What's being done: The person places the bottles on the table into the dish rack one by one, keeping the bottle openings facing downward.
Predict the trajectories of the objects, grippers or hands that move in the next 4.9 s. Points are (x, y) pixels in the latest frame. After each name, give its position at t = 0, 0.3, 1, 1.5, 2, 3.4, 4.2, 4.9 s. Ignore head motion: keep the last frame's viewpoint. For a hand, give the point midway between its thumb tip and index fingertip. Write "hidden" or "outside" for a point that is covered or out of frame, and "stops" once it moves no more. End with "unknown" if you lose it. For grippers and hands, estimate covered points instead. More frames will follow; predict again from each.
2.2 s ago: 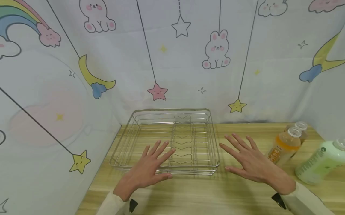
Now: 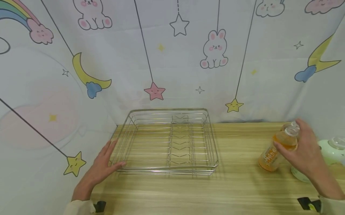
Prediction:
clear bottle with orange label: (278, 149) (278, 149) (278, 149) (278, 149) (278, 149) (272, 139) (265, 131) (258, 124)
right hand: (281, 129) (282, 135) (278, 145) (271, 152) (269, 152) (264, 143) (258, 134) (252, 129)

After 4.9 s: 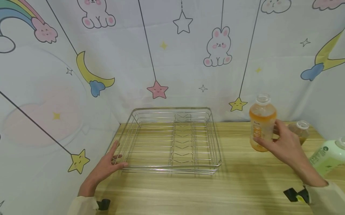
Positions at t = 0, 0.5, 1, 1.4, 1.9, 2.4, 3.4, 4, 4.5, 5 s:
clear bottle with orange label: (263, 124) (254, 122) (246, 119) (236, 120) (227, 120) (217, 122) (205, 129) (198, 135) (195, 139) (193, 139)
left hand: (121, 149) (120, 148) (122, 146) (131, 143) (139, 140) (146, 138) (157, 134) (168, 134) (176, 135) (179, 138)
right hand: (256, 128) (249, 125) (242, 122) (235, 123) (228, 124) (220, 126) (213, 131) (208, 136) (204, 139) (201, 139)

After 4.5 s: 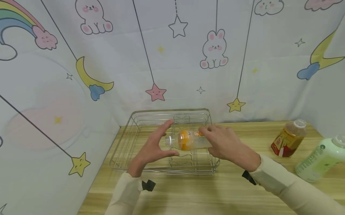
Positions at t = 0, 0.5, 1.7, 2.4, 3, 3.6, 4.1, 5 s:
clear bottle with orange label: (192, 140) (191, 140) (192, 140) (193, 141) (193, 139) (196, 140) (196, 140) (200, 139)
left hand: (174, 137) (176, 139) (175, 141) (173, 141) (172, 140) (173, 141) (173, 141) (166, 139)
right hand: (202, 140) (199, 140) (202, 136) (220, 132) (219, 137) (213, 137) (213, 137) (217, 135)

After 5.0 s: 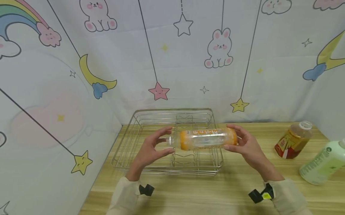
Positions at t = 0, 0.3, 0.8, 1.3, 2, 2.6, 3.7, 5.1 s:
clear bottle with orange label: (203, 139) (208, 136) (212, 132) (216, 125) (220, 118) (220, 114) (216, 115) (209, 117)
left hand: (169, 139) (162, 139) (151, 140) (139, 142) (123, 148) (123, 152) stops
right hand: (221, 136) (225, 133) (229, 130) (233, 123) (235, 116) (234, 109) (224, 108) (215, 108)

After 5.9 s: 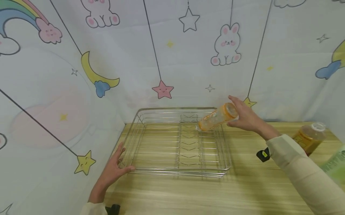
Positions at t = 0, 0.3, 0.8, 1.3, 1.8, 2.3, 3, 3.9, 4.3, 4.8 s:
pale green bottle: (335, 167) (335, 167) (335, 167) (335, 167) (335, 167) (335, 167) (335, 167) (343, 165) (342, 164) (332, 159)
right hand: (224, 109) (235, 109) (266, 108) (307, 113) unknown

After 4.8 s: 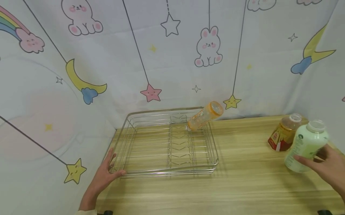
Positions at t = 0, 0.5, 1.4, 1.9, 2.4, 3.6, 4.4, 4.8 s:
pale green bottle: (306, 146) (293, 140) (274, 135) (261, 135) (250, 135) (232, 137) (217, 138) (210, 141)
left hand: (117, 157) (117, 157) (116, 157) (116, 156) (116, 156) (132, 153) (154, 149) (162, 146)
right hand: (295, 145) (283, 141) (265, 138) (254, 137) (244, 135) (227, 139) (217, 142) (212, 144)

